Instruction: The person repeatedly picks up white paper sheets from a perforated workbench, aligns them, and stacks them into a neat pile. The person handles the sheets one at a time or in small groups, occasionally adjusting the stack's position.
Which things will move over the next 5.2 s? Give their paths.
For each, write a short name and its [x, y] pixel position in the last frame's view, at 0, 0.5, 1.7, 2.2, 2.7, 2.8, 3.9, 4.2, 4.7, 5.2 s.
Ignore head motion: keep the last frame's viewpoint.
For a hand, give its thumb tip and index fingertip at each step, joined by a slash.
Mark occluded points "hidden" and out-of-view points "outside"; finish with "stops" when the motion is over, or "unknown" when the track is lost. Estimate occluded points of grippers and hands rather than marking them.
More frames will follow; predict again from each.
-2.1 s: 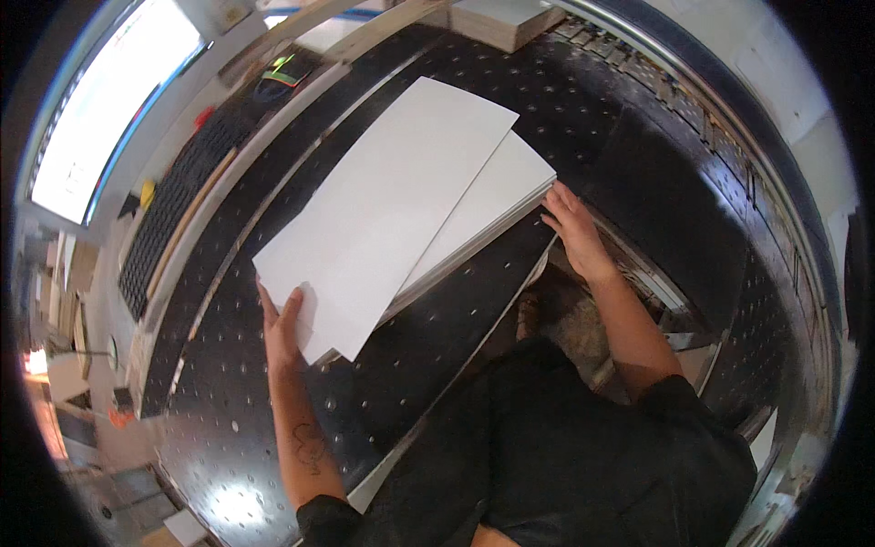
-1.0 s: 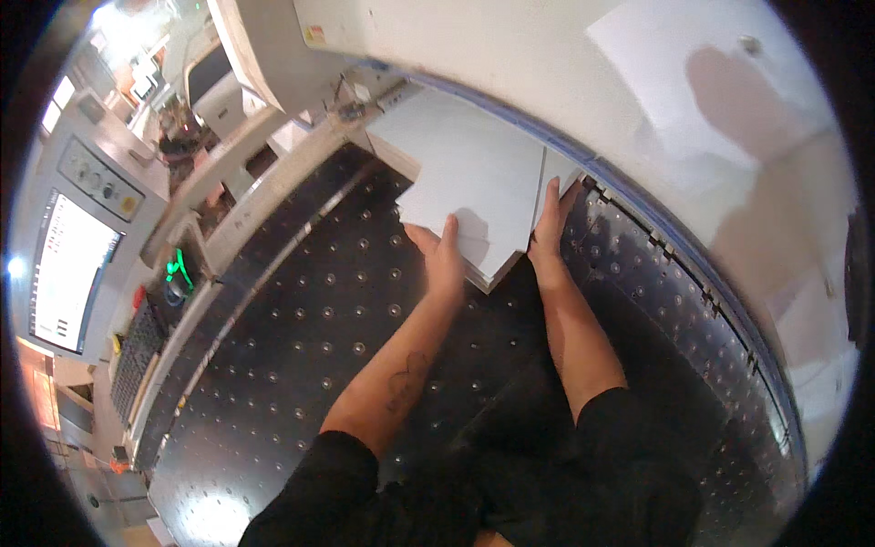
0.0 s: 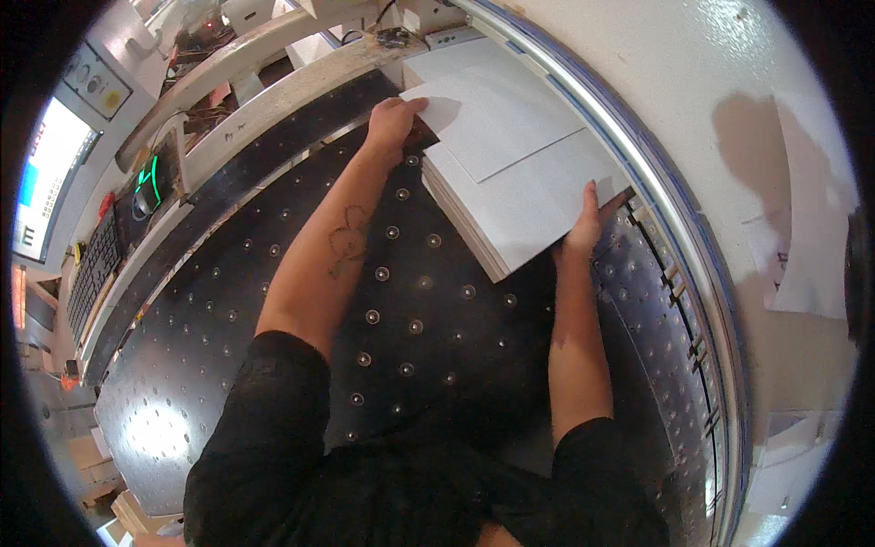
stack of white sheets: [533, 198] [536, 189] [532, 194] [528, 179] [533, 172] [542, 169] [551, 163] [546, 159] [554, 157] [550, 145]
single white sheet: [495, 116] [502, 136] [471, 103] [471, 88] [480, 82] stops
left hand: [429, 102]/[426, 110] [399, 36]/[378, 37] [414, 80]/[405, 88] [418, 66]/[385, 82] [445, 78]/[410, 73] [424, 92]/[400, 97] [547, 172]/[489, 162] [544, 181]/[482, 166] [538, 172]/[490, 155] [497, 137]/[504, 114]
right hand: [589, 183]/[619, 192] [597, 185]/[620, 184] [606, 185]/[622, 188] [606, 186]/[622, 187] [620, 180]/[626, 176] [627, 174]/[625, 165] [637, 195]/[635, 180] [624, 177]/[636, 171] [604, 196]/[621, 187] outside/[601, 522]

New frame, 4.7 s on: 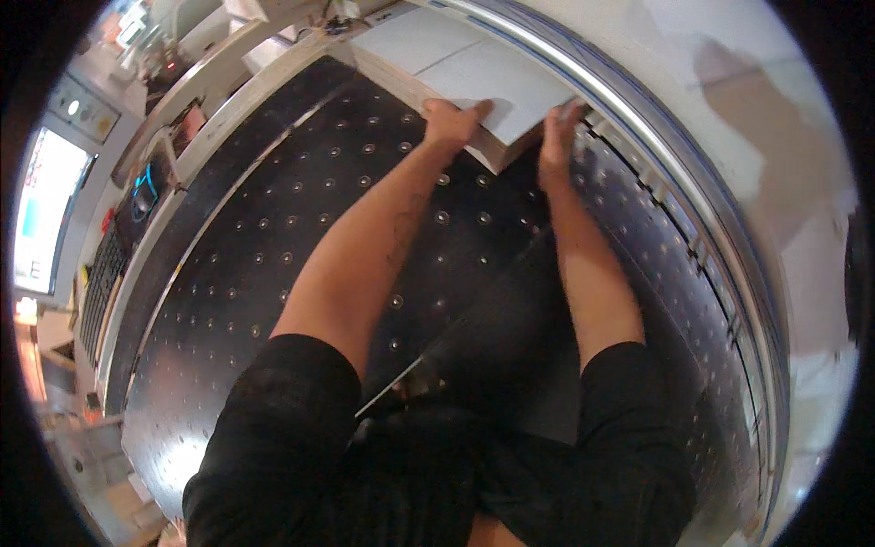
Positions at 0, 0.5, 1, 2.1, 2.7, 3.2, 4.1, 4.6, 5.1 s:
stack of white sheets: hidden outside outside [642, 474] [632, 333] [546, 220] [577, 235] [577, 233] [559, 206]
thin bunch of white sheets: hidden hidden outside [647, 450] [636, 308] [550, 198] [507, 158] [494, 153] [417, 86]
left hand: [488, 107]/[444, 106] [447, 89]/[450, 70] [594, 453]/[620, 421] [634, 460]/[641, 408] [612, 289]/[610, 273] [353, 170]/[370, 161] [418, 132]/[420, 137] [413, 122]/[416, 130] [342, 86]/[343, 92]
right hand: [552, 111]/[571, 105] [618, 480]/[637, 446] outside [647, 503]/[645, 488] [684, 343]/[691, 316] [641, 204]/[626, 184] [639, 206]/[628, 182] [640, 211]/[627, 185] [643, 220]/[626, 194]

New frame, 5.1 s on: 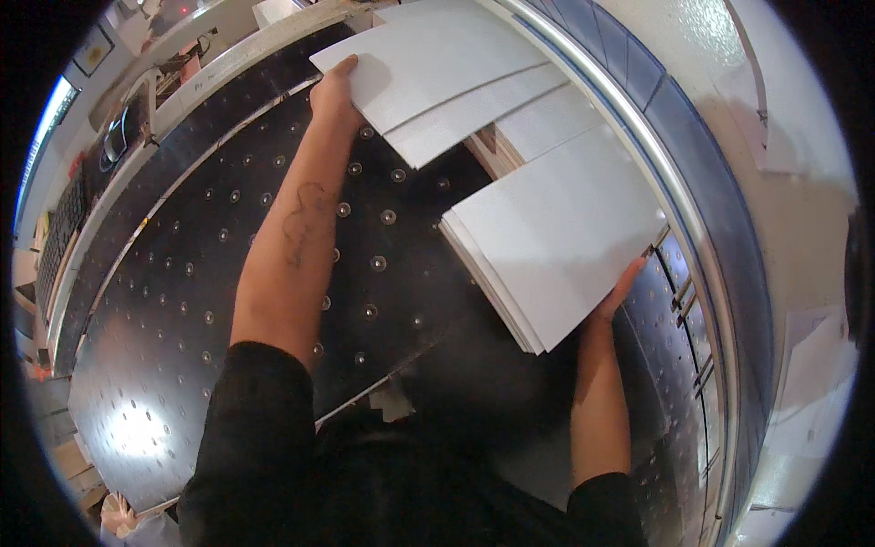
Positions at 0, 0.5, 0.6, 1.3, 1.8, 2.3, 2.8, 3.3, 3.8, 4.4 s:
stack of white sheets: [558, 235] [551, 211] [554, 209] [582, 230] [558, 225] [602, 250] [621, 246] [608, 205] [665, 343] [665, 343]
thin bunch of white sheets: [437, 75] [433, 35] stops
left hand: [355, 57]/[354, 65] [367, 18]/[356, 28] [361, 14]/[359, 24] [369, 91]/[376, 97] [568, 241]/[494, 225] [602, 224]/[519, 200] [569, 215]/[506, 188] [496, 80]/[433, 79] [532, 257]/[509, 201] outside
right hand: [640, 266]/[625, 235] [642, 274]/[626, 238] [641, 273]/[626, 240] [646, 259]/[629, 231] [672, 239]/[641, 204] [669, 226]/[646, 196] [673, 239]/[652, 210] [665, 235]/[651, 209] [626, 281]/[646, 266] outside

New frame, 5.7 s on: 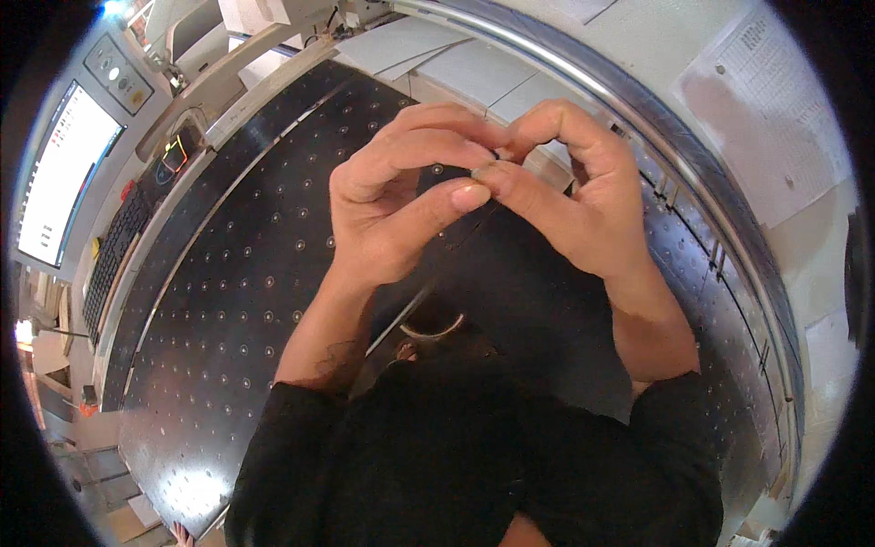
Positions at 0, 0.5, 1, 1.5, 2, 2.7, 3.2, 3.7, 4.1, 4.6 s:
stack of white sheets: [536, 98] [536, 98] [536, 98] [536, 98] [536, 98] [536, 98] [536, 98] [546, 154] [549, 144] [560, 151]
left hand: [480, 199]/[485, 158] [514, 187]/[518, 157] [515, 189]/[520, 161] [519, 187]/[522, 161] [516, 187]/[517, 165] [503, 206]/[511, 177] [472, 183]/[468, 169] [476, 156]/[474, 148] [531, 128]/[512, 128] [549, 130]/[521, 128]
right hand: [487, 181]/[506, 159] [519, 170]/[538, 156] [525, 170]/[544, 162] [529, 171]/[551, 169] [523, 173]/[546, 167] [516, 188]/[530, 181] [622, 174]/[615, 172] [621, 106]/[608, 106] [610, 112]/[592, 103] [610, 111]/[606, 99]

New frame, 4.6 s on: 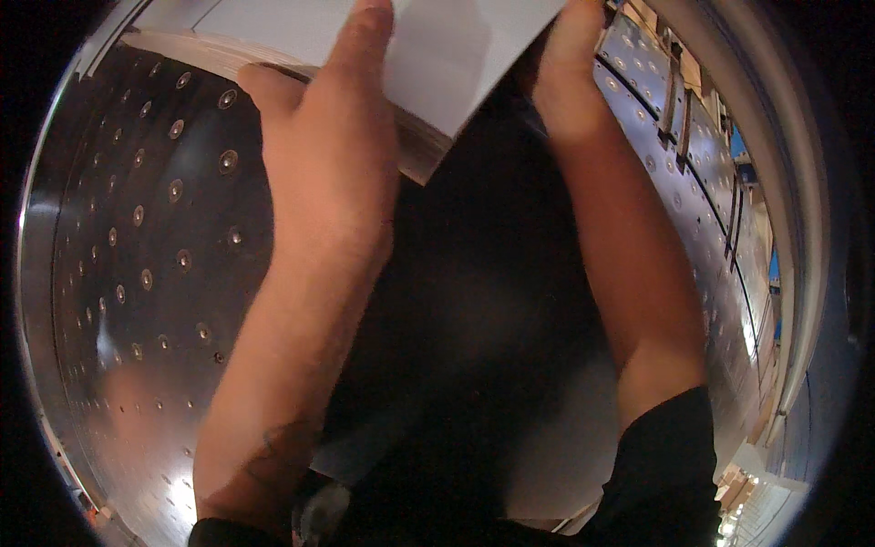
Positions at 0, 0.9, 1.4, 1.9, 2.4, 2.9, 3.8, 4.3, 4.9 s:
stack of white sheets: [410, 55] outside outside outside outside stops
left hand: outside/[321, 25] [142, 53]/[171, 56] outside/[176, 26] outside/[215, 42] unknown
right hand: outside outside [590, 14]/outside [590, 9]/outside [571, 41]/[547, 27] [585, 34]/[551, 15] [586, 51]/[584, 45] [573, 38]/[585, 21] [577, 15]/outside

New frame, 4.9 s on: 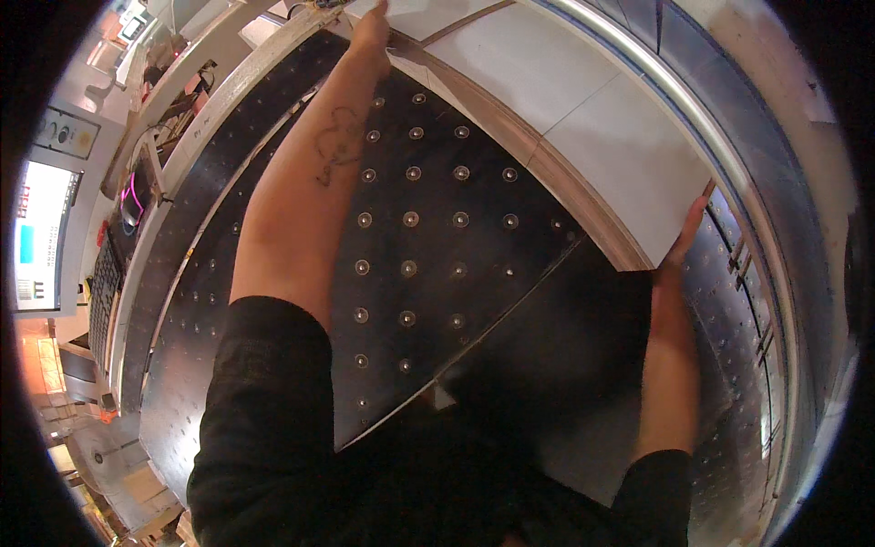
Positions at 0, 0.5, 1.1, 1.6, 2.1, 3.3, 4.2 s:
thin bunch of white sheets: [431, 16] [417, 26] [420, 22] [417, 16] [516, 91] [571, 81] [545, 69]
left hand: outside/[384, 9] [418, 35]/outside [414, 35]/outside [402, 28]/outside [449, 159]/[451, 147] [526, 146]/[527, 117] [479, 81]/[480, 24]

